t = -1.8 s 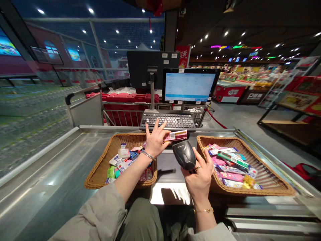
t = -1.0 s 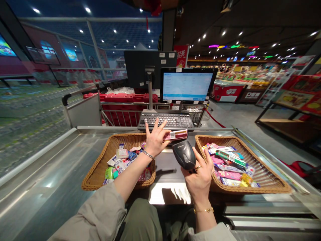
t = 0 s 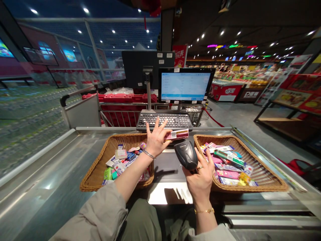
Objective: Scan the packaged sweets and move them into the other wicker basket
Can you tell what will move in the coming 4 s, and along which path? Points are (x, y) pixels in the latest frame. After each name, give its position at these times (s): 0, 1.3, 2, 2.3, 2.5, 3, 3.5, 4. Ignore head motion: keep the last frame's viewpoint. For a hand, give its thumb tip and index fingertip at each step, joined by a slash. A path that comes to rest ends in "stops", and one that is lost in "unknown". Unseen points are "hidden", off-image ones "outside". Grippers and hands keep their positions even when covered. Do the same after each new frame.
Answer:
black handheld barcode scanner: (186, 154) hidden (270, 167) (258, 160) (241, 152) (202, 149) (173, 156) (165, 156)
dark red striped candy stick pack: (177, 135) (210, 147) (215, 160) stops
left hand: (171, 141)/(171, 132) (204, 147)/(210, 139) (212, 149)/(222, 137) (205, 151)/(208, 139) (190, 150)/(192, 138) (160, 153)/(160, 141) (136, 160)/(136, 149) (123, 176)/(131, 166)

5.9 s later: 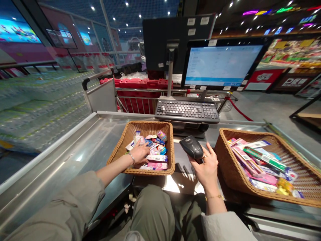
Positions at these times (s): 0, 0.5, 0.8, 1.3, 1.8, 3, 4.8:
black handheld barcode scanner: (192, 147) (194, 148) (196, 148) (198, 149) (197, 150) (198, 150) (255, 162)
white candy stick pack with purple ends: (156, 158) (158, 142) (161, 134) (176, 132) (182, 131) (185, 131) (217, 137)
left hand: (148, 161)/(149, 156) (150, 144)/(153, 140) (151, 137)/(153, 133) (166, 135)/(168, 130) (172, 135)/(173, 130) (173, 134)/(175, 130) (201, 136)/(205, 131)
right hand: (190, 156)/(193, 154) (193, 156)/(195, 153) (195, 156)/(197, 154) (197, 158)/(200, 154) (198, 159)/(200, 154) (199, 159)/(201, 154) (246, 168)/(262, 160)

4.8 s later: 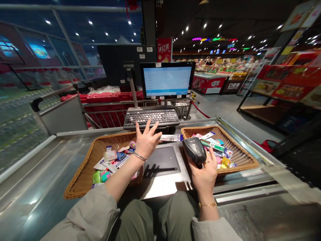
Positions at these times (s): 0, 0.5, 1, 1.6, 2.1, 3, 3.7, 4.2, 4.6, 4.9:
black handheld barcode scanner: (195, 151) (232, 152) (235, 155) (215, 163) (196, 162) (178, 155) (174, 155) (175, 157) (171, 156) (165, 151)
white candy stick pack with purple ends: (171, 138) (195, 143) (202, 146) hidden hidden hidden hidden hidden hidden hidden
left hand: (160, 139)/(162, 135) (185, 138)/(188, 135) (195, 145)/(198, 134) (169, 157)/(172, 148) (134, 158)/(137, 150) (129, 180)/(132, 169) (129, 181)/(132, 171) (128, 180)/(132, 171) (129, 179)/(133, 169) (131, 177)/(132, 162)
right hand: (190, 157)/(198, 148) (220, 157)/(231, 155) (225, 160)/(238, 157) (209, 173)/(218, 163) (196, 172)/(200, 159) (177, 163)/(179, 155) (174, 165)/(175, 155) (175, 166)/(176, 157) (172, 166)/(172, 160) (166, 160)/(166, 155)

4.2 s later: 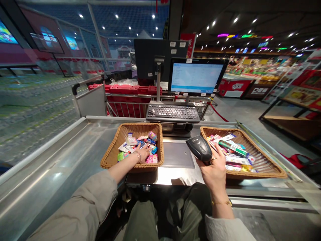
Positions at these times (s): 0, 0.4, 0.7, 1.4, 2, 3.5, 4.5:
black handheld barcode scanner: (200, 149) (197, 148) (191, 142) (188, 144) (184, 143) (188, 132) (196, 135)
white candy stick pack with purple ends: hidden hidden hidden (144, 154) (142, 155) (171, 119) (179, 117)
left hand: (146, 164)/(149, 158) (146, 164)/(150, 156) (148, 162)/(150, 150) (142, 142)/(140, 139) (131, 164)/(136, 157) (164, 120)/(164, 119) (170, 119)/(170, 117)
right hand: (199, 157)/(200, 149) (196, 157)/(198, 151) (191, 150)/(192, 145) (189, 153)/(189, 147) (184, 151)/(186, 145) (192, 138)/(191, 130) (201, 141)/(200, 131)

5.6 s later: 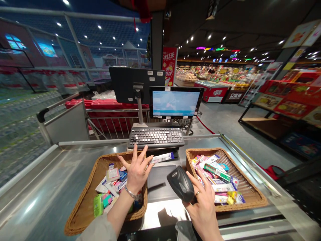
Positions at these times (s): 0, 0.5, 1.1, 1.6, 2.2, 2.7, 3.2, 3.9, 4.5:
black handheld barcode scanner: (181, 183) (194, 174) (227, 176) (242, 174) (219, 162) (197, 161) (161, 163) (143, 168) (138, 167)
white candy stick pack with purple ends: (162, 158) (173, 156) (188, 160) (208, 161) (209, 167) (210, 171) stops
left hand: (153, 161)/(154, 158) (166, 158)/(166, 155) (183, 160)/(184, 156) (205, 161)/(206, 155) (188, 158)/(190, 150) (163, 161)/(164, 152) (125, 173)/(123, 163) (120, 178)/(108, 172) (119, 179)/(110, 174)
right hand: (186, 191)/(185, 178) (196, 182)/(198, 170) (223, 182)/(230, 178) (237, 179)/(242, 179) (218, 168)/(221, 164) (197, 168)/(199, 160) (161, 170)/(163, 168) (144, 176)/(145, 172) (140, 172)/(140, 169)

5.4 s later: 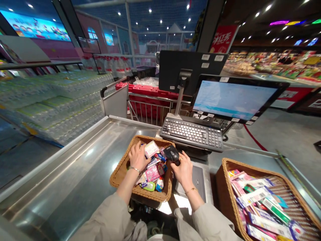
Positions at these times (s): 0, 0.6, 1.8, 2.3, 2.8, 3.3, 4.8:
black handheld barcode scanner: (172, 155) (187, 156) (202, 166) (203, 171) (203, 173) (204, 174) (279, 202)
flat pink and cream candy box: (151, 149) (172, 144) (188, 147) (190, 149) (190, 150) (191, 150) (238, 170)
left hand: (148, 158)/(146, 145) (167, 151)/(168, 137) (180, 153)/(183, 139) (181, 156)/(184, 141) (180, 157)/(184, 142) (181, 157)/(184, 143) (229, 176)/(231, 158)
right hand: (173, 162)/(173, 157) (188, 164)/(188, 160) (203, 176)/(204, 171) (205, 183)/(205, 176) (205, 186)/(205, 179) (206, 187)/(206, 180) (274, 208)/(284, 205)

